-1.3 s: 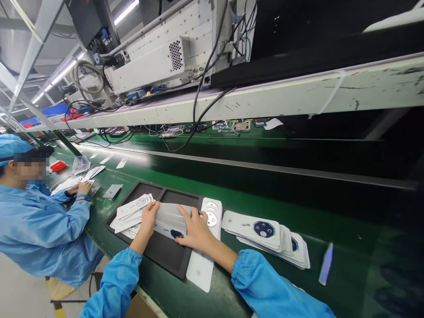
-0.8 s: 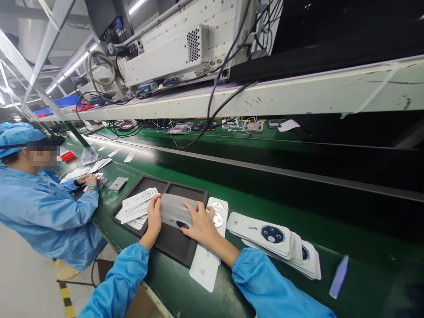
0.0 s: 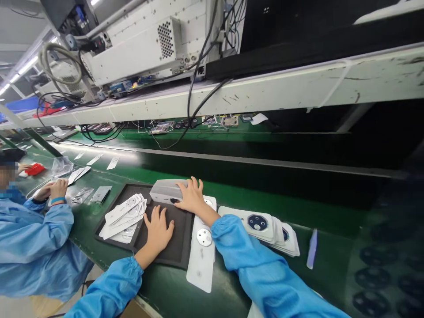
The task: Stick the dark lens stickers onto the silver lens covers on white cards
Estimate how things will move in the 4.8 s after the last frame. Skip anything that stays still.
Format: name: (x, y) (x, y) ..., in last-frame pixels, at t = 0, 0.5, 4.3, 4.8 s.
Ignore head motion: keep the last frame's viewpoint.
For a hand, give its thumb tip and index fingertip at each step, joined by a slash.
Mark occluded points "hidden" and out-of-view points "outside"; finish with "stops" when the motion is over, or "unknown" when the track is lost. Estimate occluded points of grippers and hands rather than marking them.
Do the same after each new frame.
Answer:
stack of white cards with dark lenses: (258, 229) (258, 229) (183, 236) (142, 226)
left hand: (169, 221)/(166, 210) (161, 219)/(155, 206) (184, 247)/(170, 225) unknown
right hand: (176, 205)/(177, 184) (174, 215)/(178, 186) (178, 248)/(181, 215) (131, 243)/(135, 211)

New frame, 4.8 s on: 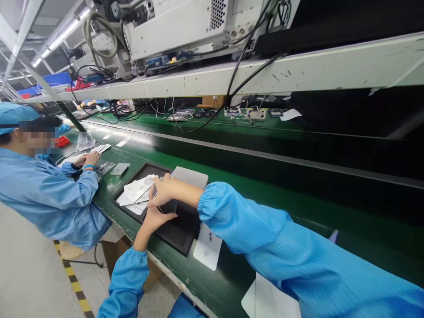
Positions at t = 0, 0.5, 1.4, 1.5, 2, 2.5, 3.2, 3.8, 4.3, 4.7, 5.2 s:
stack of white cards with dark lenses: (161, 197) (168, 196) (182, 195) (182, 197) (182, 192) (185, 195) (181, 193) (178, 194) (180, 193) (184, 196) (183, 191)
right hand: (152, 208)/(156, 184) (172, 208)/(162, 181) (182, 209)/(192, 192) (181, 208)/(194, 187) (181, 204)/(186, 183) (202, 168)/(206, 165) (180, 203)/(198, 190) (186, 211)/(199, 190) (186, 198)/(200, 188) (194, 199)/(204, 189) (194, 199)/(204, 190)

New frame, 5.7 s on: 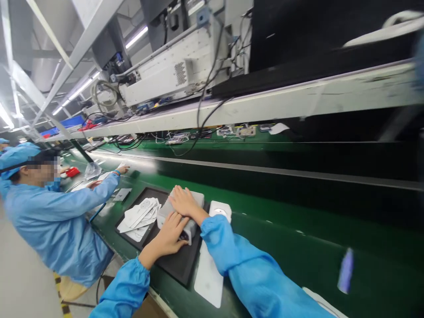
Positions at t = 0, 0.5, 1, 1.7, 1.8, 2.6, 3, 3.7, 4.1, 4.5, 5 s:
stack of white cards with dark lenses: (177, 220) (185, 224) (182, 220) stops
white card with lens cover: hidden hidden hidden outside outside outside outside (273, 316) stops
clear film strip of dark lens stickers: outside outside outside outside outside outside outside (421, 209) (414, 209) (404, 223) outside
left hand: (193, 243)/(195, 219) (192, 245)/(192, 225) (192, 245)/(193, 225) (225, 289)/(233, 272) outside outside outside outside outside outside outside
right hand: (174, 198)/(175, 190) (178, 200)/(177, 195) (214, 247)/(209, 230) outside/(336, 301) (357, 303)/(336, 286) (364, 290)/(349, 282) outside/(402, 310) outside/(366, 288) outside/(358, 314) outside outside

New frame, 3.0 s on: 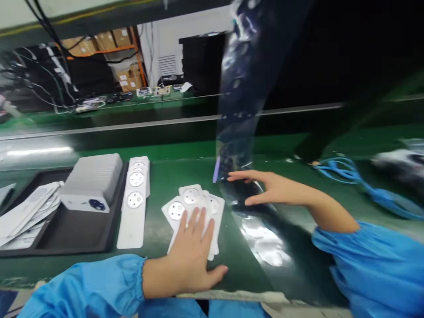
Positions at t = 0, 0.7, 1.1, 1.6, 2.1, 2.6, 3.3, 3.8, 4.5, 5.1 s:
dark round lens sticker: hidden hidden hidden hidden (261, 209) (194, 193) (169, 212) stops
clear film strip of dark lens stickers: (237, 133) (233, 118) (231, 120) (229, 130) (236, 133) (235, 166) stops
left hand: (227, 269)/(216, 221) (241, 294)/(253, 259) (237, 289)/(249, 253) (239, 291)/(247, 254) (240, 290)/(248, 257) (229, 277)/(217, 240) (201, 281)/(198, 245) (201, 285)/(201, 248) (201, 287)/(201, 247) (203, 282)/(201, 247)
right hand: (242, 203)/(228, 175) (225, 198)/(218, 174) (227, 192)/(216, 191) (235, 190)/(232, 194) (250, 218)/(253, 221) (198, 191)/(201, 191) (170, 205)/(174, 198) (171, 204)/(174, 200) stops

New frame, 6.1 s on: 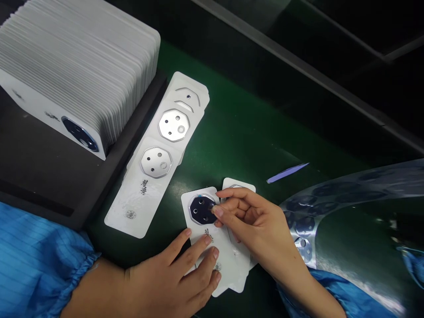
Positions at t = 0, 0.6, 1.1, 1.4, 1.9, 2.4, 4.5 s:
stack of white cards with dark lenses: (55, 95) (55, 95) (55, 95) (55, 95) (55, 95) (55, 95) (47, 98)
white card with lens cover: (209, 236) (210, 235) (208, 241) (203, 235) (191, 229) (187, 231) (46, 112)
dark round lens sticker: (203, 209) (204, 209) (200, 207) (196, 201) (199, 207) (203, 221) (72, 133)
left hand: outside/(220, 275) outside/(221, 277) (194, 316)/(217, 276) (194, 311)/(209, 276) (194, 273)/(189, 247) (191, 259)/(183, 225) (21, 93)/outside
right hand: (211, 205)/(215, 199) (210, 206)/(214, 197) (199, 203)/(215, 191) (208, 187)/(204, 183) (213, 191)/(208, 189) (214, 210)/(213, 208) outside/(395, 226)

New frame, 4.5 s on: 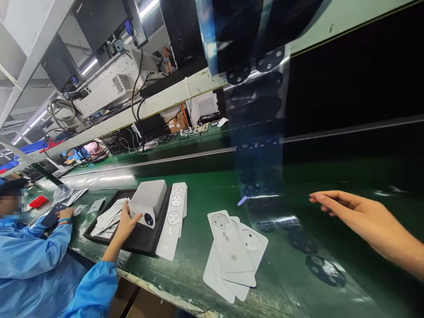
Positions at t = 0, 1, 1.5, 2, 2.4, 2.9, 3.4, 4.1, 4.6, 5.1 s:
left hand: (140, 209)/(134, 200) (141, 209)/(136, 200) (135, 205)/(134, 203) (133, 201)/(133, 202) (136, 201)/(136, 200) (134, 198)/(135, 197) (137, 193)/(137, 192) (133, 192)/(132, 191) unknown
right hand: (311, 192)/(308, 199) (143, 217)/(161, 205) (143, 211)/(158, 199) (142, 213)/(156, 200) (136, 210)/(155, 197) (144, 220)/(146, 200) (146, 217)/(146, 200) (148, 221)/(145, 203) (120, 212)/(135, 190) (204, 252)/(187, 236)

